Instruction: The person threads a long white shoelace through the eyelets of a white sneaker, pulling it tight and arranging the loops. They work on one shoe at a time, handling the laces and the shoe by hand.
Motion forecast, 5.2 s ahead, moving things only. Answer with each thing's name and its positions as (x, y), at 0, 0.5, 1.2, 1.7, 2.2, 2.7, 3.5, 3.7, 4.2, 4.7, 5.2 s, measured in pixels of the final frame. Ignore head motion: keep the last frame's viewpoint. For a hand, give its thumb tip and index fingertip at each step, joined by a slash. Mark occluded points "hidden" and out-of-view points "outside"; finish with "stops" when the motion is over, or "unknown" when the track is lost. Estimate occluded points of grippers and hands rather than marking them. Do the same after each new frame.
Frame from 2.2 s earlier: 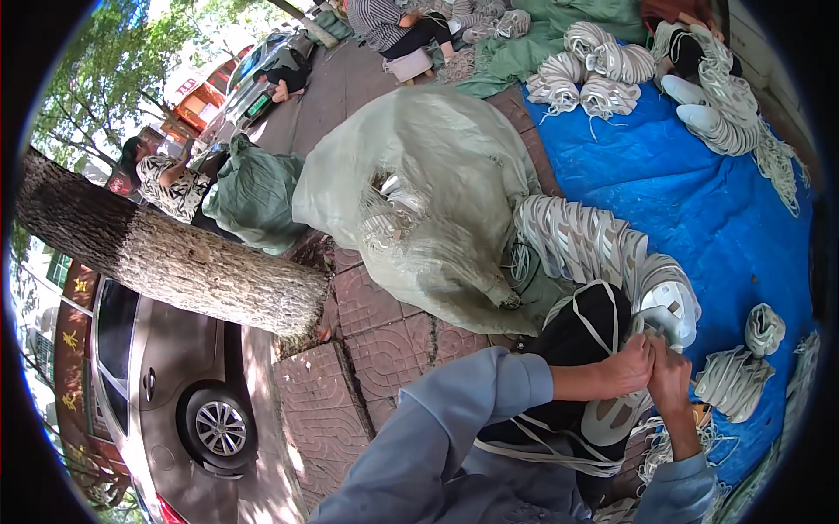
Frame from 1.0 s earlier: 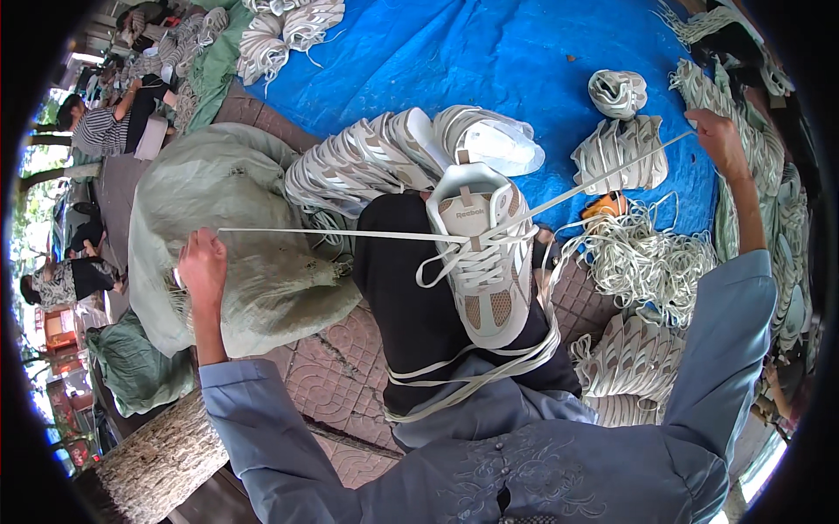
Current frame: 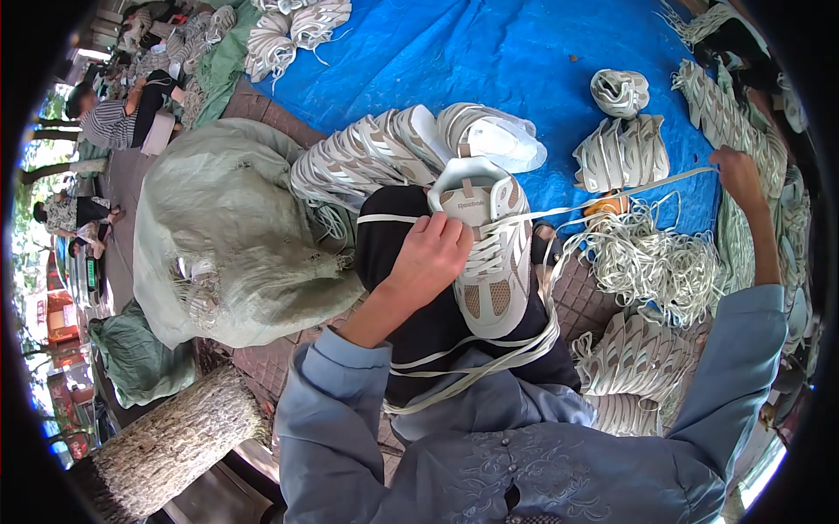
long white shoelace: (488, 236) (473, 248) (475, 249) (476, 252) (479, 248) (474, 248) (472, 249) (474, 248) (477, 241) (483, 238) (482, 235)
left hand: (454, 245)/(463, 231) (451, 242)/(460, 243) (452, 236)/(451, 226) (469, 223)/(466, 244) (465, 239)/(462, 235) (454, 238)/(463, 230) (449, 255)/(444, 263) (445, 234)/(451, 248) (445, 232)/(450, 246) (461, 237)/(461, 247) (456, 220)/(455, 215)
right hand: (724, 162)/(717, 161) (488, 250)/(469, 215) (481, 238)/(453, 201) (474, 238)/(461, 195) (482, 224)/(460, 200) (476, 231)/(465, 201) (508, 240)/(508, 232) (511, 231)/(514, 226) (521, 231)/(517, 226) (587, 200)/(574, 215) (561, 134)/(558, 149)

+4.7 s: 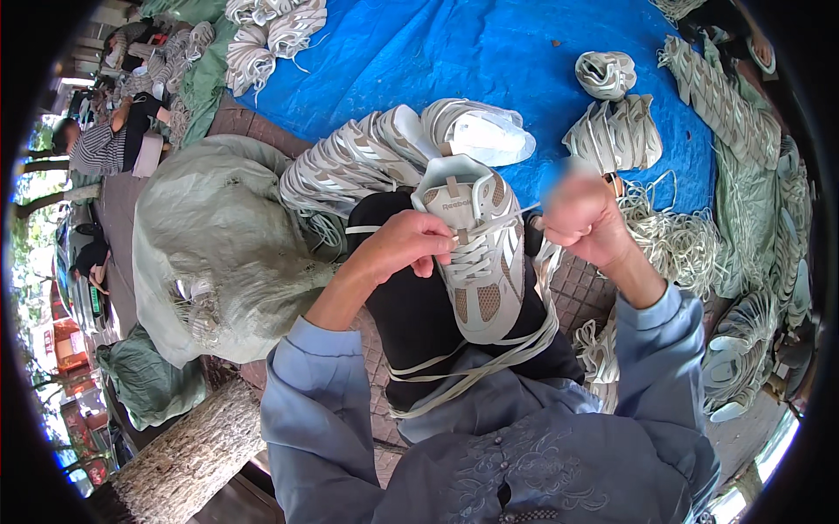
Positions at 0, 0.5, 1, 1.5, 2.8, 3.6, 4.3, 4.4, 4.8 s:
left hand: (449, 239)/(451, 249) (443, 223)/(441, 217) (430, 225)/(429, 224) (412, 229)/(413, 226) (375, 236)/(374, 236) (311, 233)/(314, 225) (179, 250)/(182, 241) (161, 269)/(164, 263) (174, 280)/(177, 278)
right hand: (573, 195)/(561, 211) (547, 124)/(545, 139) (498, 217)/(502, 207) (503, 219)/(503, 198) (485, 216)/(493, 218) (529, 191)/(533, 191) (662, 116)/(651, 108) (701, 115)/(693, 106) (729, 130)/(724, 124)

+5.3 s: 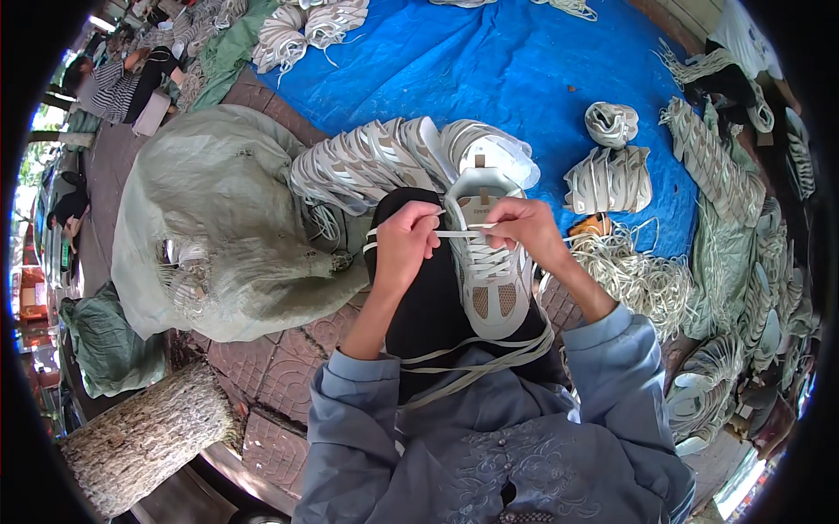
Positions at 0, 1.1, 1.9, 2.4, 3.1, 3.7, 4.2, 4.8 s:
left hand: (434, 221)/(439, 213) (451, 255)/(455, 246) (454, 240)/(451, 240) (439, 224)/(442, 214) (448, 255)/(448, 246) (458, 243)/(460, 238) (456, 219)/(458, 216) (485, 232)/(487, 234)
right hand: (492, 229)/(491, 228) (472, 251)/(474, 251) (497, 235)/(496, 229) (514, 240)/(513, 234) (486, 264)/(487, 254) (511, 228)/(510, 219) (510, 236)/(509, 233) (505, 241)/(511, 241)

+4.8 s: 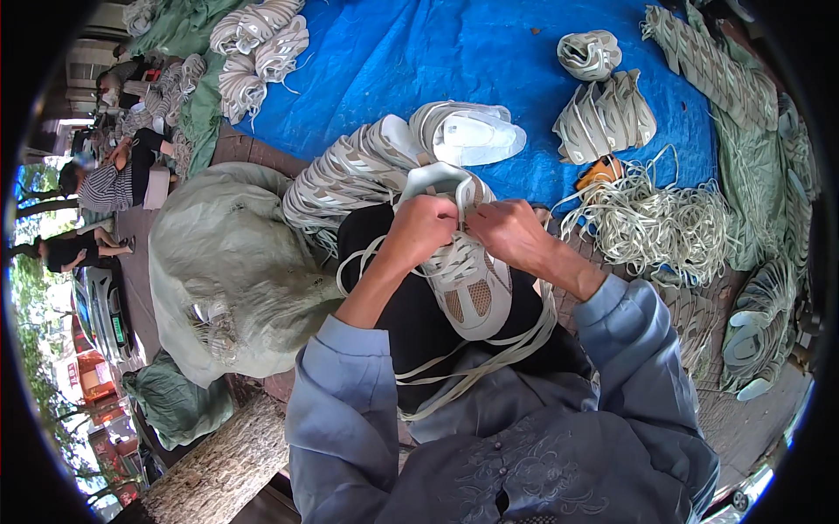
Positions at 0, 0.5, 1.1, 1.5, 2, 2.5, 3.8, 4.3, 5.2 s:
white and beige sneaker upper: (460, 254) (458, 253) (439, 261) (459, 248) stops
long white shoelace: (454, 252) (448, 244) (406, 226) (444, 227) stops
left hand: (452, 227)/(456, 228) (423, 230)/(424, 236) (256, 150)/(275, 139) (229, 219)/(232, 212) (241, 226)/(233, 219) (424, 244)/(425, 237) (353, 228)/(353, 224) (333, 226)/(335, 220) (194, 298)/(195, 293)
right hand: (478, 229)/(484, 229) (472, 232)/(474, 219) (414, 180)/(419, 189) (591, 38)/(584, 43) (618, 42)/(620, 54) (583, 66)/(583, 77) (615, 57)/(610, 65) (637, 60)/(632, 64) (698, 56)/(689, 55)

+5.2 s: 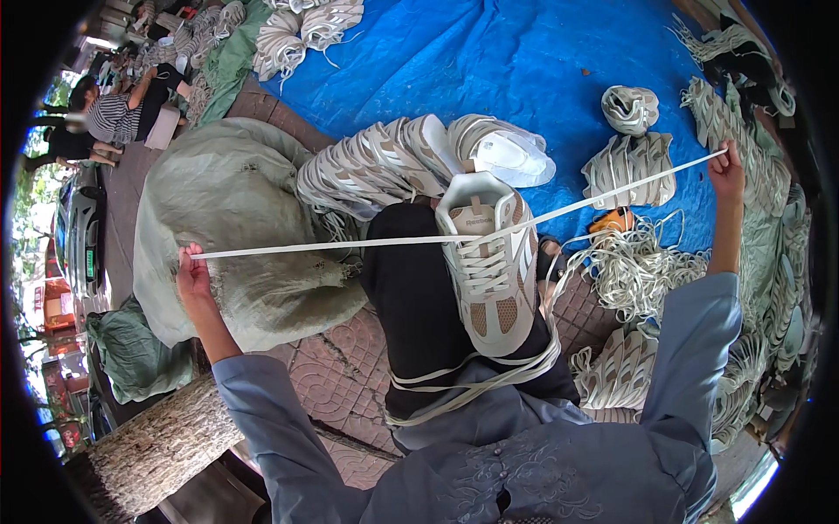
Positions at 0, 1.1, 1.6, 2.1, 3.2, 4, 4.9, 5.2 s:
long white shoelace: (481, 244) (476, 259) (475, 260) (478, 265) (477, 271) (483, 268) (489, 256) (478, 256)
left hand: (182, 252)/(183, 247) (443, 243)/(445, 239) (444, 243)/(445, 242) (446, 247)/(448, 247) (454, 252)/(454, 249) (475, 239)/(478, 235) (503, 227)/(500, 222) (477, 233)/(473, 230)
right hand: (733, 143)/(726, 140) (478, 244)/(482, 236) (480, 258)/(477, 251) (483, 262)/(483, 256) (515, 231)/(512, 229) (506, 244)/(509, 240) (525, 231)/(526, 224) (514, 238)/(510, 229)

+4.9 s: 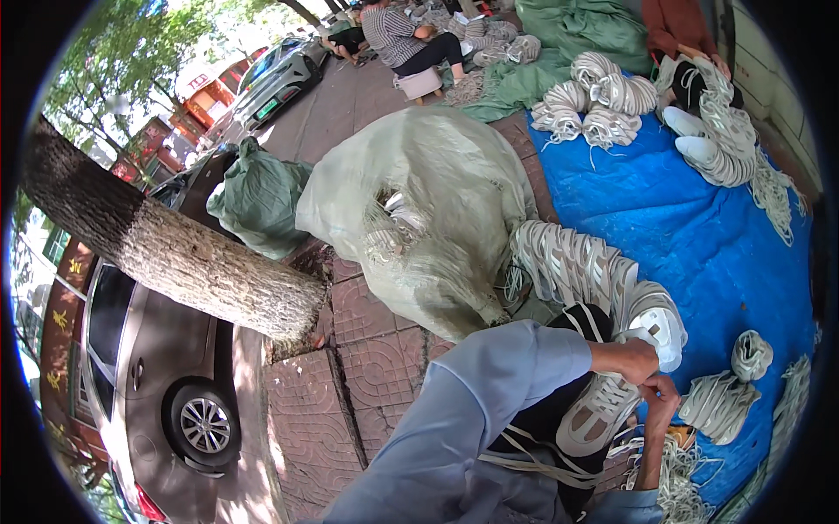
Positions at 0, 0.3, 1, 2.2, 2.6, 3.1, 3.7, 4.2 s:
white and beige sneaker upper: (604, 400) (603, 391) (603, 403) (623, 387) (621, 388) stops
long white shoelace: (610, 388) (608, 382) (606, 395) (631, 368) (630, 367) (615, 376) stops
left hand: (634, 375)/(633, 371) (619, 367)/(617, 363) (646, 356)/(642, 356) (478, 209)/(484, 205) (493, 214)/(494, 206) (607, 336)/(612, 331) (604, 350)/(610, 350) (609, 360)/(620, 353)
right hand: (643, 388)/(648, 384) (638, 387)/(642, 378) (626, 372)/(629, 371) (785, 407)/(781, 400) (787, 403)/(783, 400) (618, 369)/(625, 361) (616, 378)/(623, 371) (633, 375)/(635, 371)

